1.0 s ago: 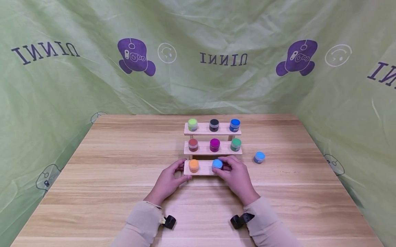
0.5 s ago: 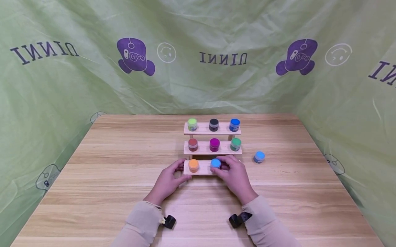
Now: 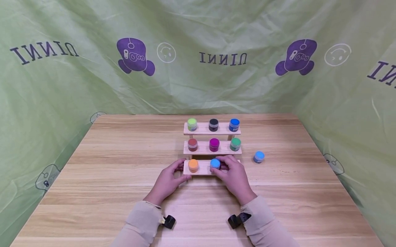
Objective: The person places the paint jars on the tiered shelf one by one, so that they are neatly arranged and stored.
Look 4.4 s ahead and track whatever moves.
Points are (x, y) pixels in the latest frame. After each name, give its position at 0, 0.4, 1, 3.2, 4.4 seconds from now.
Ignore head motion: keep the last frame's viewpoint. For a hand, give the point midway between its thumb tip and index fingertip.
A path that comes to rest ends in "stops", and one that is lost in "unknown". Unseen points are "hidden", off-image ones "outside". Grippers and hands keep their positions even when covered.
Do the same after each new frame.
right hand: (213, 165) (213, 165) (215, 165) (255, 154) (262, 155)

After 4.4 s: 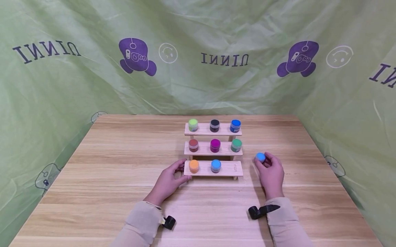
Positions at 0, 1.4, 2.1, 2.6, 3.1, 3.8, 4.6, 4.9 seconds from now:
light blue paint jar: (260, 158) (259, 159) (253, 162) (251, 163) (247, 164) (241, 166) stops
right hand: (263, 156) (260, 157) (255, 161) (253, 162) (247, 164) (242, 165) stops

